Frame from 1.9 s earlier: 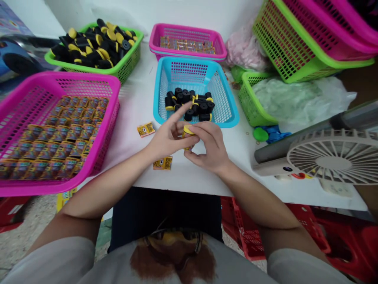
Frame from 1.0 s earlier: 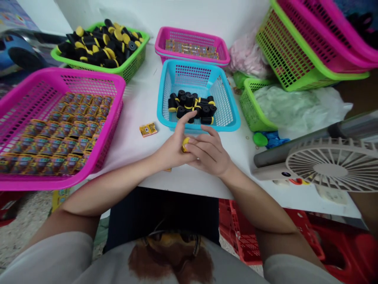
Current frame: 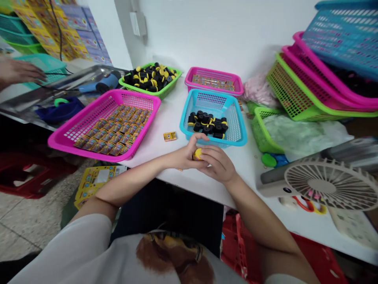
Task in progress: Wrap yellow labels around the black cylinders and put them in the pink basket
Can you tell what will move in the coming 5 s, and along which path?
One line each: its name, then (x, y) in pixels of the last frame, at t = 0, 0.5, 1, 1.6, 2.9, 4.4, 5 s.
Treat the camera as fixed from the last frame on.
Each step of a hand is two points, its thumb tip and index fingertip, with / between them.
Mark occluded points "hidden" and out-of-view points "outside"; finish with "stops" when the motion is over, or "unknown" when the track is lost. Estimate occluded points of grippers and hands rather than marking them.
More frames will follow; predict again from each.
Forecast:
black cylinder with yellow cap and label: (198, 154) (175, 136) (143, 114) hidden hidden hidden hidden
black cylinder with yellow cap: hidden hidden hidden hidden (209, 142) (223, 141) (216, 146)
yellow printed label sleeve: (178, 163) (178, 163) (178, 163) (178, 163) (178, 162) (206, 144) (208, 146)
left hand: (208, 168)/(209, 145) (181, 143)/(179, 138) (152, 120)/(145, 120) (156, 118)/(152, 113) (171, 165)/(173, 166) (199, 143)/(208, 139) (208, 151)/(216, 141)
right hand: (197, 166)/(196, 158) (195, 161)/(193, 163) (211, 146)/(204, 145) (215, 137)/(213, 134) (207, 148)/(209, 138) (229, 141)/(225, 135) (217, 152)/(218, 142)

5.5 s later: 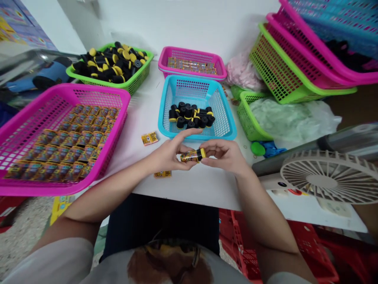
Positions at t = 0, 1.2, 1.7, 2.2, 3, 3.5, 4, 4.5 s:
black cylinder with yellow cap: (194, 155) (185, 155) (185, 156) (182, 166) (122, 134) (97, 118) hidden hidden
yellow printed label sleeve: (190, 156) (185, 159) hidden hidden (120, 134) (97, 118) hidden hidden
yellow printed label sleeve: (163, 174) (163, 174) (163, 174) (163, 174) (163, 174) (163, 174) (166, 188) (168, 198)
left hand: (195, 164)/(201, 132) (200, 164)/(198, 142) (199, 170)/(197, 139) (197, 183)/(206, 146) (137, 142)/(134, 137) (123, 108)/(122, 110) unknown
right hand: (201, 164)/(200, 150) (185, 165)/(186, 149) (182, 169)/(180, 162) (181, 183)/(183, 169) (188, 165)/(190, 166) (214, 125)/(211, 119) (202, 133)/(206, 127) (209, 128)/(212, 120)

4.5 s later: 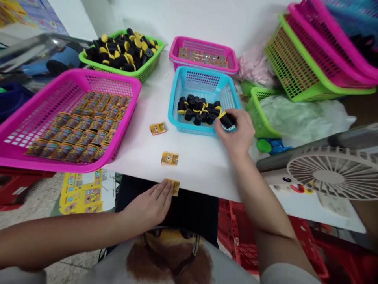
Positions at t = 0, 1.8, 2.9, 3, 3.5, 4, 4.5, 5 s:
black cylinder with yellow cap: (227, 120) (206, 140) (196, 143) (195, 142) (191, 147) (190, 147) (110, 96) hidden
yellow printed label sleeve: (172, 187) hidden (194, 149) (192, 146) (172, 134) (145, 118) (107, 96) hidden
right hand: (218, 120)/(222, 112) (204, 146)/(208, 135) (195, 153)/(195, 134) (193, 153)/(193, 137) (189, 161)/(189, 151) (190, 159)/(189, 154) (199, 148)/(196, 147) (209, 117)/(207, 114)

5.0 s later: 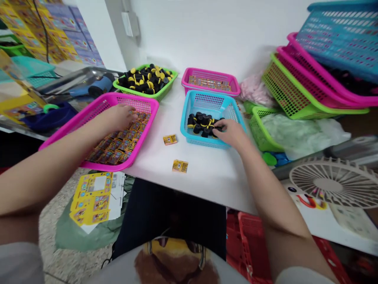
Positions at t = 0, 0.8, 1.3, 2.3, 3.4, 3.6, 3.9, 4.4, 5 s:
black cylinder with yellow cap: hidden (217, 127) (232, 136) (229, 141) (224, 143) (227, 140) (227, 143) (221, 145) (211, 151)
yellow printed label sleeve: (180, 166) (183, 189) (178, 167) (214, 147) (213, 146) (211, 142) (213, 147) (212, 146) (209, 150)
left hand: (141, 113)/(136, 116) (175, 194)/(183, 189) (174, 171)/(175, 174) (213, 144)/(205, 155) (209, 142)/(205, 156) (206, 137)/(203, 155) (210, 141)/(204, 159) (219, 146)/(209, 157) (216, 156)/(215, 155)
right hand: (216, 131)/(215, 128) (211, 127)/(214, 126) (225, 136)/(228, 130) (239, 136)/(240, 144) (232, 138)/(234, 148) (234, 138)/(236, 147) (235, 139)/(237, 148) (221, 150)/(228, 139) (217, 147)/(218, 147)

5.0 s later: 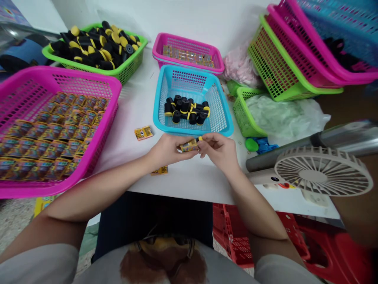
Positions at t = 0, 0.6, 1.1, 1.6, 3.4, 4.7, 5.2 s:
black cylinder with yellow cap: (191, 145) (187, 146) (184, 149) (182, 153) hidden hidden hidden
yellow printed label sleeve: (159, 170) (159, 170) (159, 170) (159, 170) (159, 170) (156, 167) (191, 145)
left hand: (197, 152)/(197, 149) (203, 153)/(194, 144) (195, 156)/(185, 137) (196, 168)/(191, 143) (100, 116)/(95, 104) (148, 172)/(155, 172) (189, 149)/(182, 148)
right hand: (198, 141)/(200, 140) (187, 156)/(187, 141) (182, 158)/(178, 151) (182, 168)/(179, 160) (188, 119)/(192, 115) (198, 150)/(200, 140) (199, 148)/(205, 137)

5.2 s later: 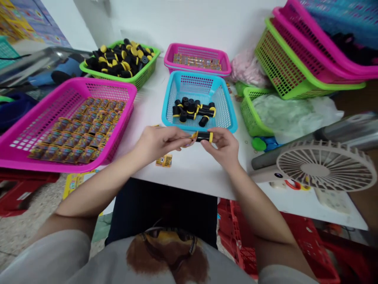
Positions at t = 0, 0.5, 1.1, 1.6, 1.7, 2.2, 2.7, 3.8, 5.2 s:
black cylinder with yellow cap: (204, 136) (217, 133) (207, 141) (214, 135) (216, 134) (210, 139) (209, 139) (205, 141) (193, 138)
yellow printed label sleeve: (193, 137) (187, 136) (193, 140) (198, 141) (198, 143) (197, 146) (196, 144) (191, 141) (189, 139)
left hand: (190, 140)/(185, 141) (181, 124)/(180, 141) (193, 133)/(193, 140) (198, 143)/(195, 138) (197, 142)/(199, 128) (195, 147)/(198, 120) (196, 144)/(195, 118) (197, 140)/(198, 137) (199, 146)/(191, 116)
right hand: (201, 142)/(207, 132) (221, 135)/(221, 129) (210, 145)/(211, 137) (216, 137)/(217, 131) (219, 136)/(219, 129) (213, 139)/(212, 132) (210, 137)/(210, 132) (203, 144)/(206, 137) (191, 151)/(198, 132)

